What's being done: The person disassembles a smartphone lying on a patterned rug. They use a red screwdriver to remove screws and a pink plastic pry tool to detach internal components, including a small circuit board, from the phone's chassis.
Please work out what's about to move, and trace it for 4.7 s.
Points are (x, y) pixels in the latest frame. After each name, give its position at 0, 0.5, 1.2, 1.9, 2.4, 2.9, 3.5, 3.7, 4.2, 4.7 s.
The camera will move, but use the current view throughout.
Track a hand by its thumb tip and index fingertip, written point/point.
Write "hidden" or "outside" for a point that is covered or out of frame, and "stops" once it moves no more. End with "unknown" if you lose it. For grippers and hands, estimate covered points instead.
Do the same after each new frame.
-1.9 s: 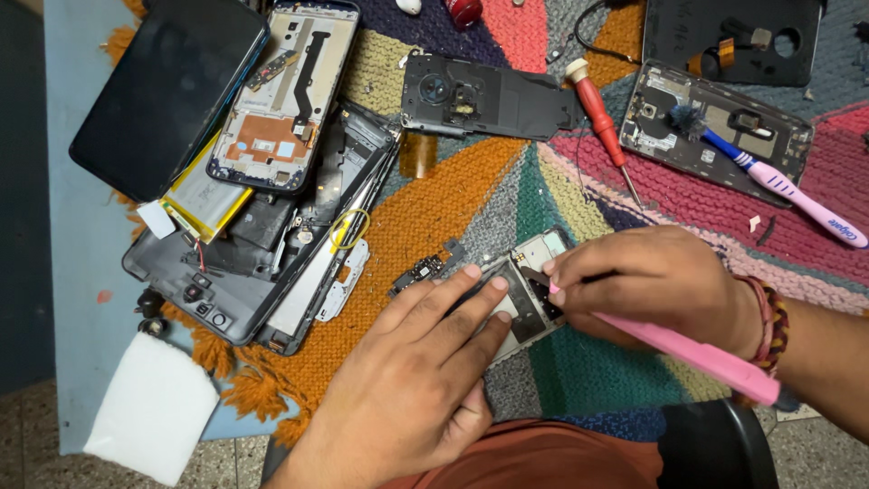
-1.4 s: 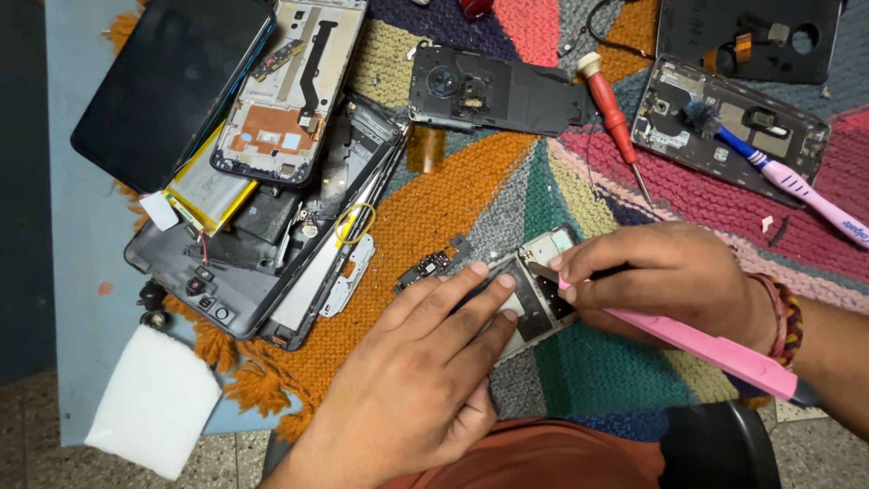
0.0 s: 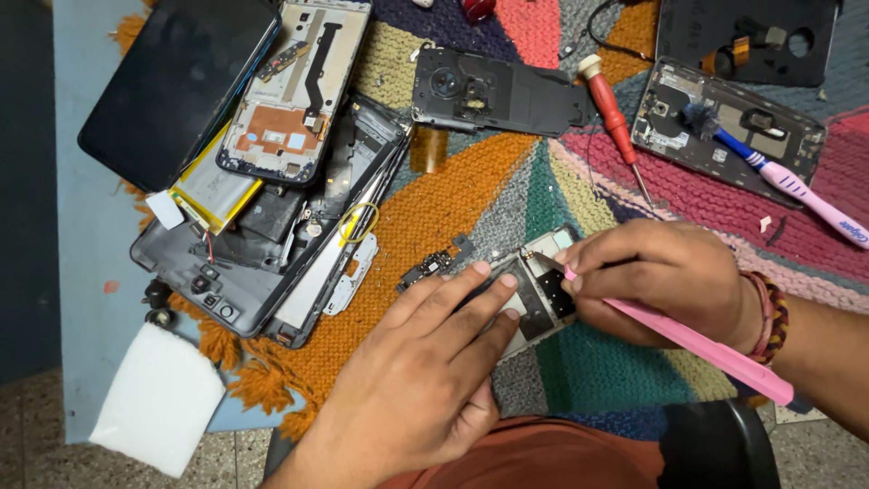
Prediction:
pink utility knife: (668, 327) (703, 308) (705, 303) (698, 317) (706, 309) (714, 299) (711, 270) (694, 287) (668, 356) (647, 351)
right hand: (568, 298)/(583, 289) (574, 284)/(590, 268) (570, 286)/(584, 275) (573, 294)/(585, 285) (587, 296)/(593, 282) (597, 309)/(598, 293) (601, 217)/(617, 206) (575, 244)/(585, 237) (588, 317)/(585, 302) (577, 309)/(580, 295)

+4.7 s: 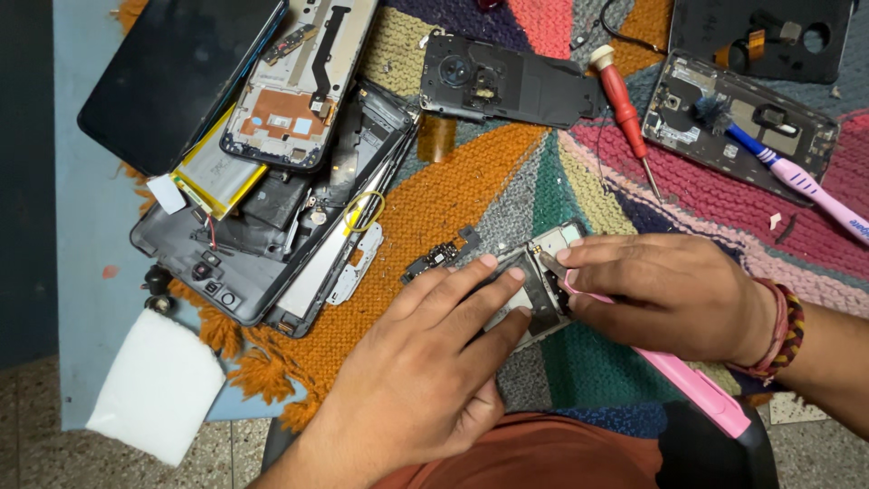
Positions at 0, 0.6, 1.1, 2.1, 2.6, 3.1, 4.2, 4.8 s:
pink utility knife: (652, 348) (655, 348) (663, 349) (664, 341) (635, 340) (670, 343) (732, 314) (646, 242)
right hand: (582, 305)/(585, 291) (578, 304)/(586, 292) (581, 305)/(585, 285) (576, 301)/(582, 285) (573, 289)/(573, 275) (588, 303)/(590, 287) (634, 263)/(642, 254) (592, 226)/(593, 200)

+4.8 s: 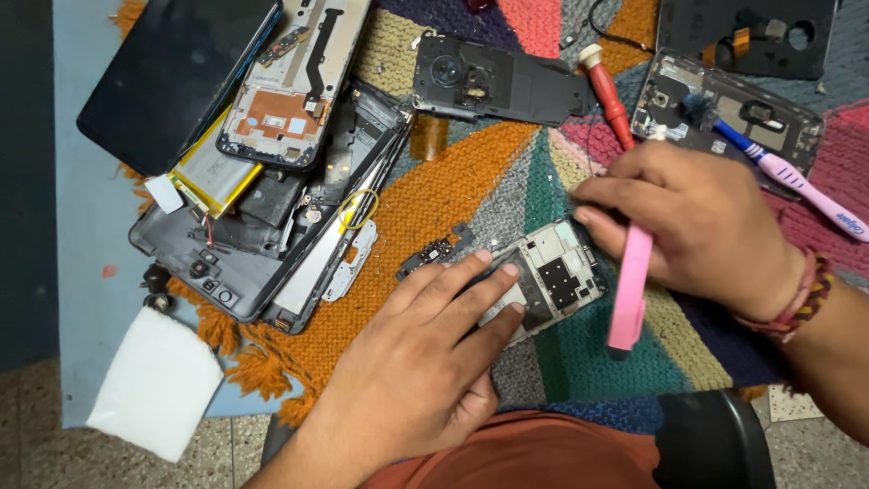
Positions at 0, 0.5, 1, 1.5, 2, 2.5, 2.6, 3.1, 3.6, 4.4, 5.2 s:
pink utility knife: (639, 238) (690, 283) (791, 291) (775, 262) (786, 215) (718, 230) (713, 232) (704, 233) (711, 252) (654, 343) (650, 353)
silver phone chassis: (506, 292) (506, 287) (507, 263) (507, 263) (507, 263) (507, 263) (507, 263) (507, 263) (507, 263) (505, 275) (488, 288)
tiny gold-contact circuit board: hidden (614, 201) (622, 222) (596, 240) (589, 242) (568, 274) (567, 278) (561, 284) (538, 269) (512, 240) (513, 247)
left hand: (480, 369)/(510, 316) (491, 358)/(507, 311) (487, 332)/(493, 288) (489, 330)/(493, 293) (505, 331)/(520, 297) (574, 323)/(581, 301) (582, 326)/(585, 306) (556, 325)/(568, 301) (517, 307)/(540, 281) (496, 285)/(514, 256) (499, 288)/(512, 266)
right hand: (586, 223)/(587, 197) (617, 223)/(627, 206) (656, 222)/(642, 213) (628, 232)/(611, 237) (611, 224)/(603, 250) (577, 262)/(577, 291) (575, 266)/(573, 296) (574, 273)/(556, 295) (587, 278)/(549, 273) (580, 300)/(577, 284) (578, 322)/(568, 303)

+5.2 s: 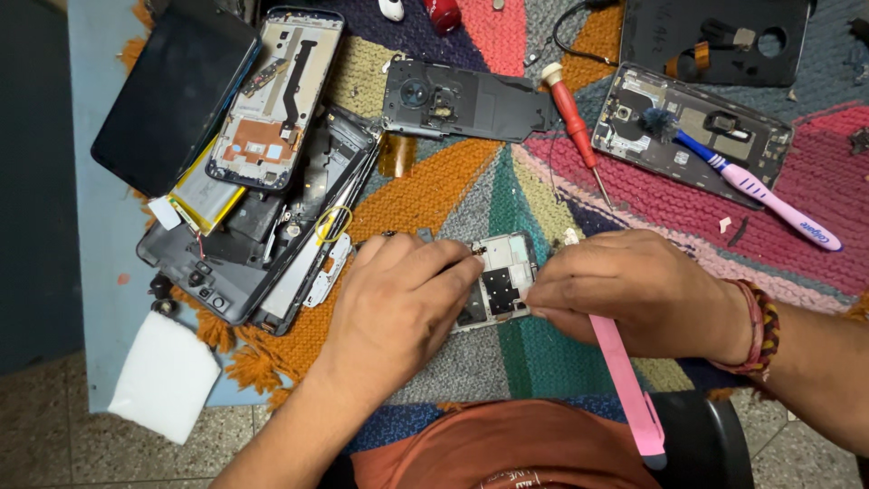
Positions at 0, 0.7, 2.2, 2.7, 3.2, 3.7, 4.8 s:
pink utility knife: (615, 353) (613, 344) (615, 339) (618, 339) (618, 340) (618, 340) (571, 177)
left hand: (469, 289)/(479, 268) (465, 295)/(466, 264) (546, 418)/(548, 384) (471, 299)/(467, 261) (473, 297)/(473, 259) (468, 298)/(480, 259) (468, 304)/(476, 275)
right hand: (549, 322)/(535, 304) (546, 317)/(535, 298) (543, 305)/(533, 287) (544, 307)/(535, 290) (543, 309)/(536, 291) (543, 312)/(539, 292) (578, 216)/(588, 167)

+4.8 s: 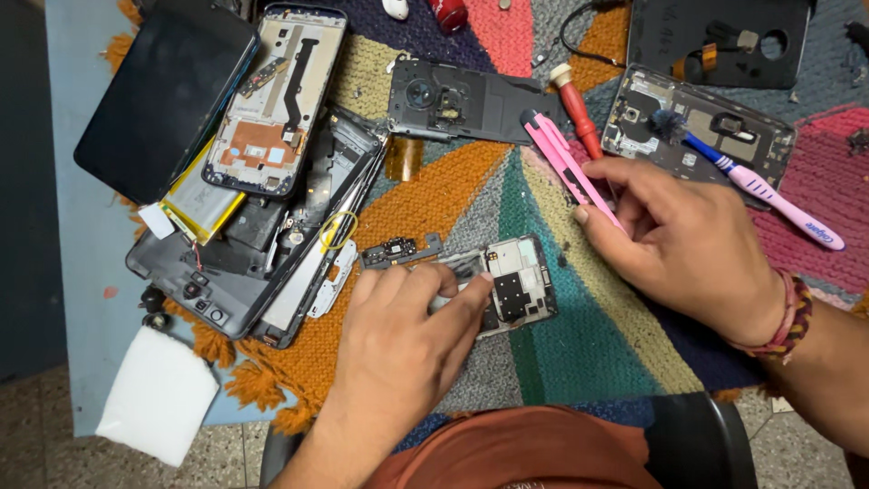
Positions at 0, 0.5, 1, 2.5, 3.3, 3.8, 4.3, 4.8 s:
pink utility knife: (576, 181) (569, 182) (564, 187) stops
left hand: (477, 312)/(486, 283) (476, 305)/(485, 279) (464, 300)/(491, 269) (467, 308)/(489, 258) (470, 304)/(487, 256) (471, 308)/(484, 257) (470, 307)/(484, 264) (469, 307)/(484, 266)
right hand: (584, 220)/(593, 170) (583, 225)/(588, 181) (581, 229)/(587, 187) (579, 228)/(585, 187) (579, 229)/(581, 183) stops

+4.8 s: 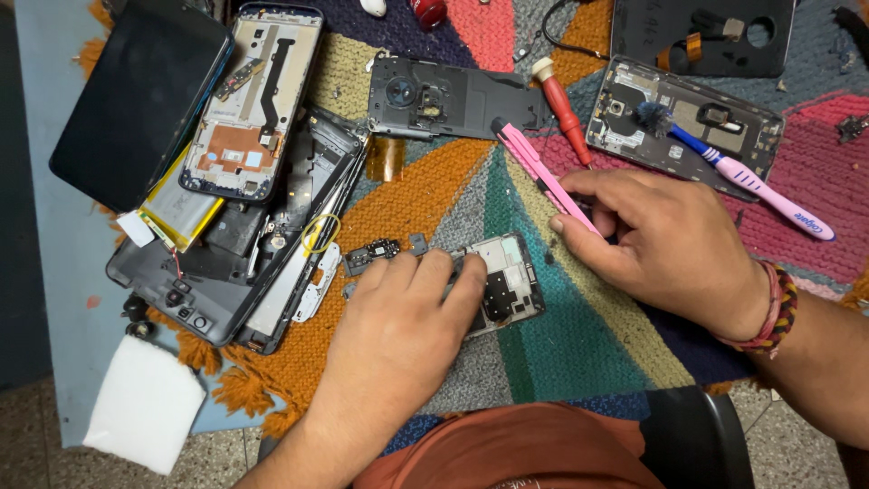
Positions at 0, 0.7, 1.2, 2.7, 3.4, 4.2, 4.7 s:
left hand: (457, 306)/(471, 263) (455, 306)/(470, 261) (453, 305)/(469, 258) (458, 328)/(485, 285) (471, 337)/(491, 305) (478, 331)/(468, 271) (478, 329)/(465, 266)

